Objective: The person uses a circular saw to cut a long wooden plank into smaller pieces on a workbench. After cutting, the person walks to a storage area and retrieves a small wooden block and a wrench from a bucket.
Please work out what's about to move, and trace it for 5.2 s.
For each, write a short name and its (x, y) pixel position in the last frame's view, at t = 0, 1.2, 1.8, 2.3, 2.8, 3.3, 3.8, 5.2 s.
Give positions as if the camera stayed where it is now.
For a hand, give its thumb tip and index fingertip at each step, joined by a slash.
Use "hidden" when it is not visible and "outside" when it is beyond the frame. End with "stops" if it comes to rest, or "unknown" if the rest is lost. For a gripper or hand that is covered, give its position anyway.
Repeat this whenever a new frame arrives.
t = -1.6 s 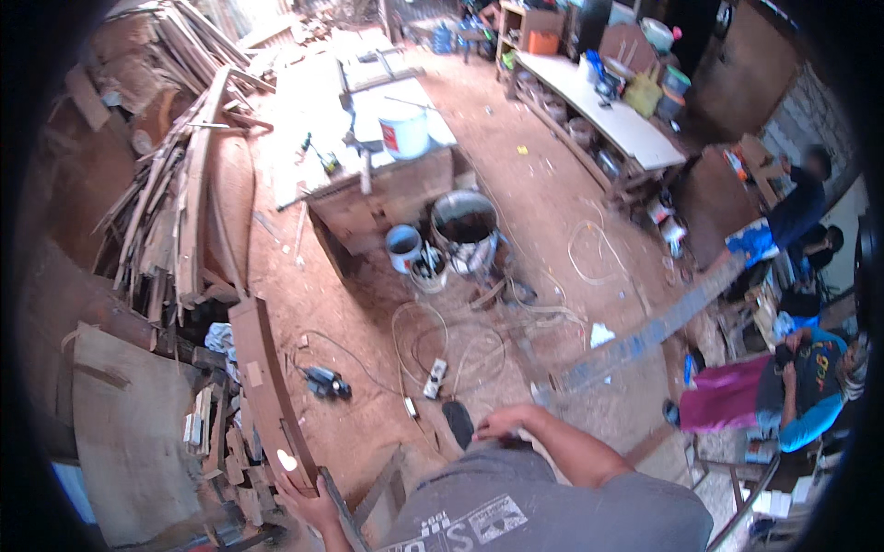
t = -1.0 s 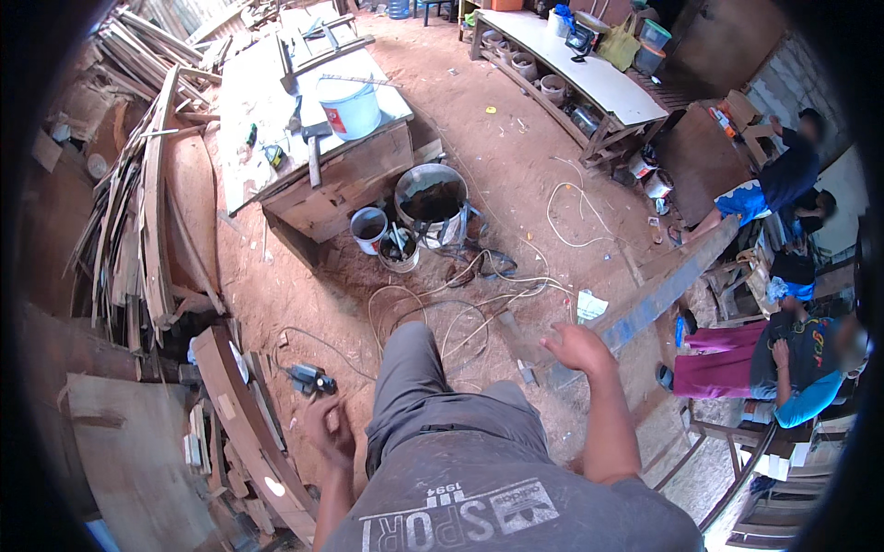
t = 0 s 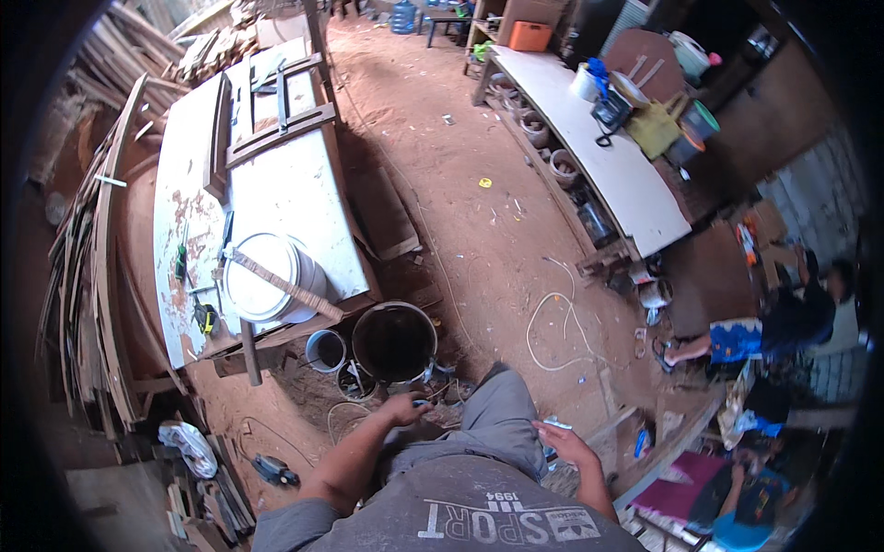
left hand: (429, 406)/(420, 395) (419, 252)/(414, 268) (389, 79)/(382, 88) (393, 103)/(388, 115) (355, 6)/(352, 10) (355, 42)/(355, 48) (337, 12)/(336, 14) outside
right hand: (538, 433)/(531, 427) (486, 50)/(479, 50) outside outside outside outside outside (407, 7)/(411, 7)

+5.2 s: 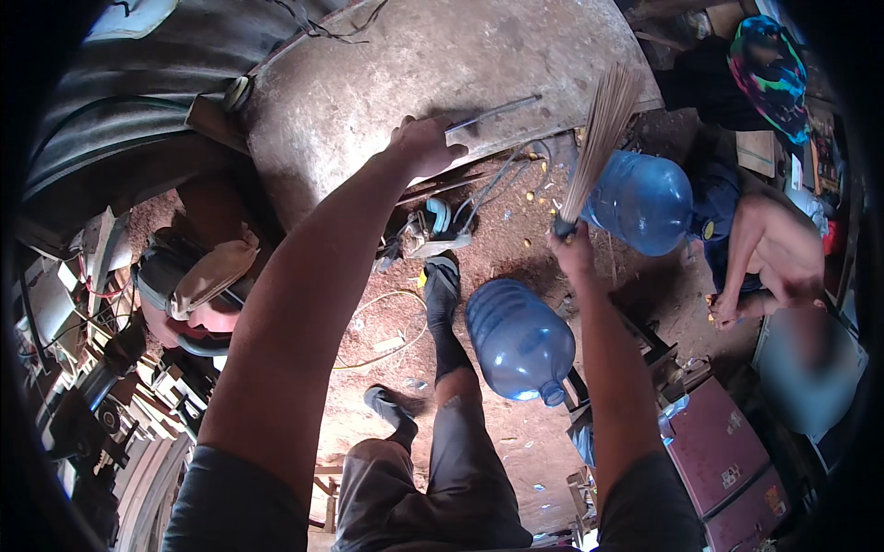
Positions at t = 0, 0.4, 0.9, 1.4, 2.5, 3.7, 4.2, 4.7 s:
stick hand broom: (597, 145) (593, 190) (567, 174) stops
tool chest lid: (442, 83) (440, 51) (199, 95) (218, 84) outside outside outside outside
electric router with wooden fence: hidden hidden (434, 88) (434, 88) (434, 88) (441, 92) (443, 86) (477, 36)
left hand: (467, 158)/(452, 119) (438, 122)/(413, 55) outside outside outside outside outside outside
right hand: (557, 226)/(575, 214) (564, 231)/(597, 221) (466, 204)/(473, 188) (438, 138)/(436, 130) (464, 73)/(465, 78) (420, 103)/(433, 89) (424, 100)/(459, 80) (478, 45)/(505, 35)

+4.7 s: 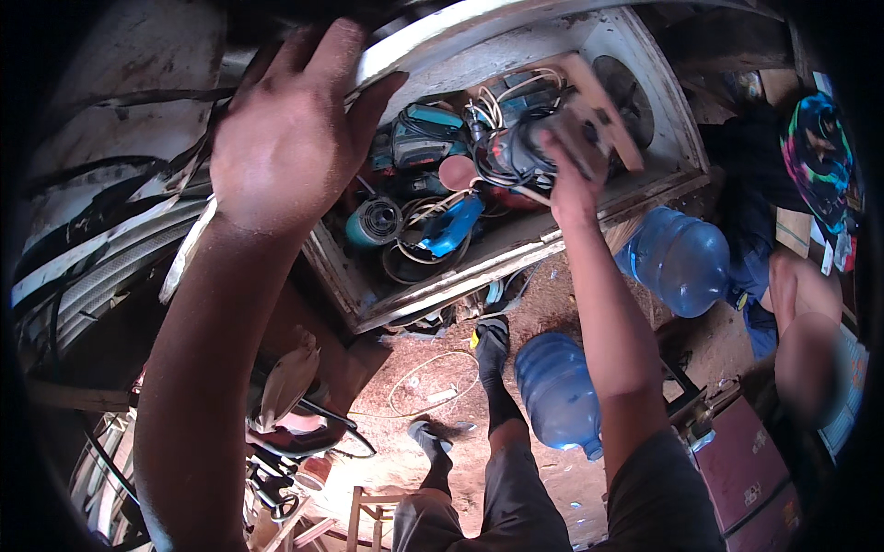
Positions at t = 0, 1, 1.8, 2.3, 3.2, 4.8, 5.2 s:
tool chest lid: (414, 34) (480, 112) (506, 145) stops
electric router with wooden fence: (550, 145) (545, 487) (555, 520) outside outside outside outside
left hand: (387, 81)/(357, 34) (470, 217)/(455, 146) (501, 403)/(485, 366) (440, 513)/(425, 494) outside outside outside
right hand: (544, 139)/(568, 118) (554, 501)/(547, 465) (577, 527)/(571, 488) (565, 551)/(550, 521) outside outside outside

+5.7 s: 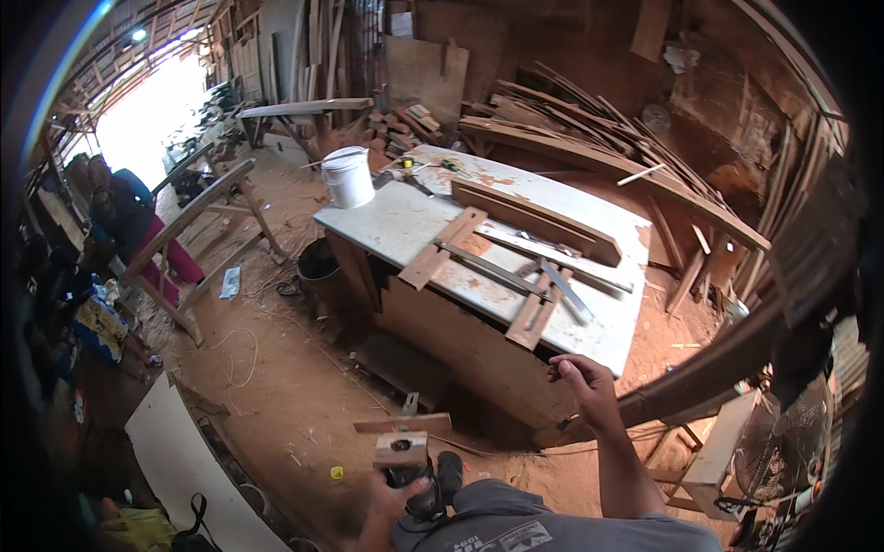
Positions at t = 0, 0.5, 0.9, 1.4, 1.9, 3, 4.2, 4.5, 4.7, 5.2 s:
electric router with wooden fence: (406, 469) (373, 286) (420, 212) (425, 185) hidden hidden hidden hidden hidden hidden
left hand: (427, 480)/(407, 456) (388, 298)/(370, 275) (417, 226)/(416, 203) (435, 214)/(432, 190) (375, 426)/(395, 433) (376, 485)/(392, 483) outside outside outside outside
right hand: (567, 366)/(555, 364) (540, 360)/(535, 360) (474, 396)/(478, 396) (445, 398)/(454, 406) (386, 476)/(396, 487) outside outside unknown

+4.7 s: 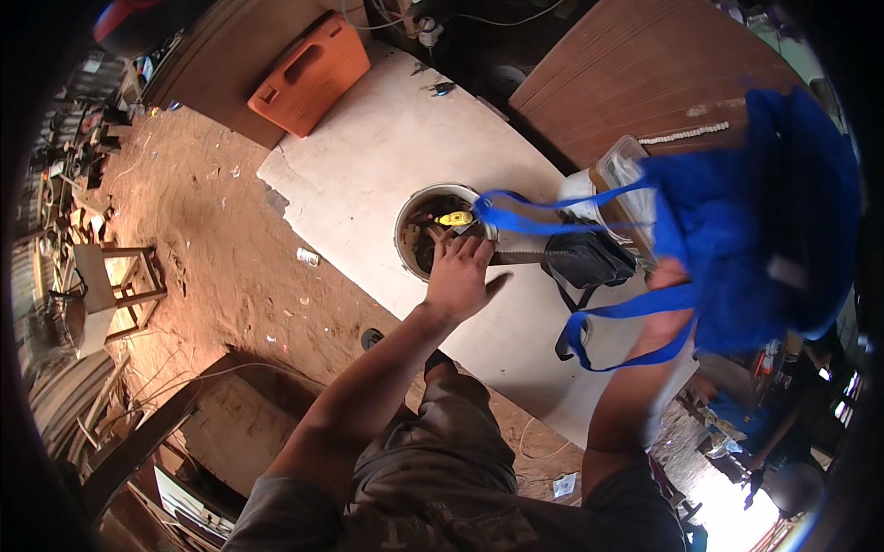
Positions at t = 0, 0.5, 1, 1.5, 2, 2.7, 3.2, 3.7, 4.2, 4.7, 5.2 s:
blue cloth bag: (753, 221) (673, 199) stops
small hand saw: (490, 257) (365, 223) (307, 245) (412, 295) (431, 292) (384, 314) (369, 331) (403, 312) (407, 321) (388, 322) (387, 314)
silver wrench: hidden hidden hidden (471, 230) (446, 255) (400, 302) (385, 316) (424, 311) (451, 279) (485, 226) (495, 228)
dark wrench: hidden hidden hidden hidden hidden hidden hidden (468, 243) (496, 281) (512, 211) (523, 216)
left hand: (499, 273)/(493, 242) (380, 212)/(400, 203) (293, 222)/(335, 219) (408, 287)/(416, 272) (429, 282)/(430, 262) (403, 297)/(416, 311) (383, 311)/(400, 324) (416, 293)/(437, 297) (420, 300)/(440, 303) (403, 301)/(420, 303) (405, 294)/(417, 292)
right hand: (724, 256)/(726, 231) (683, 231)/(701, 218) (461, 219)/(447, 200) (469, 254)/(486, 257) (459, 247)/(466, 249) (445, 336)/(440, 324) (458, 232)/(461, 235) (483, 259)/(486, 253) (478, 304)/(490, 304) (510, 230)/(523, 228) (523, 232)/(534, 227)

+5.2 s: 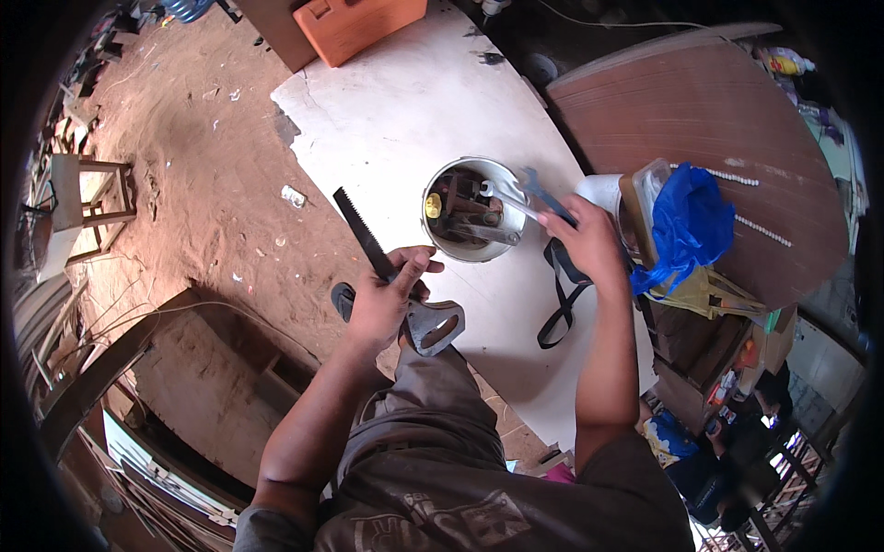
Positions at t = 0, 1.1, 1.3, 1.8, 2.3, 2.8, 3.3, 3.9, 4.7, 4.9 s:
small white tool bucket: (474, 208) (474, 208) (474, 208) (474, 208) (474, 208) (474, 208) (474, 208) (474, 208) (456, 216) (445, 213)
small hand saw: (389, 273) (337, 322) (343, 326) (371, 295) (404, 254) (408, 255) (409, 254) (414, 243) (405, 212) (394, 206)
dark wrench: (550, 200) (335, 308) (340, 311) (376, 282) (404, 239) (405, 239) (407, 239) hidden hidden hidden
yellow-handled tool: (432, 206) (432, 206) (432, 206) (432, 206) (432, 206) (459, 216) (485, 213) (509, 211) hidden hidden
metal locking pliers: (490, 233) (495, 199) (497, 188) (511, 223) (504, 220) (497, 217) (492, 215) hidden hidden hidden
left hand: (424, 255)/(431, 255) (332, 291)/(355, 308) (338, 296)/(358, 312) (388, 273)/(396, 286) (440, 243)/(420, 231) (440, 244)/(418, 233) (439, 244)/(419, 234) (441, 247)/(422, 233) (420, 231)/(406, 210) (409, 223)/(396, 202)
right hand: (548, 216)/(558, 214) (507, 214)/(518, 207) (516, 203)/(523, 191) (521, 238)/(533, 231) (459, 225)/(458, 192) (468, 221)/(450, 211) (524, 225)/(519, 215) (444, 219)/(441, 209) (479, 220)/(460, 201) (471, 205)/(468, 197)

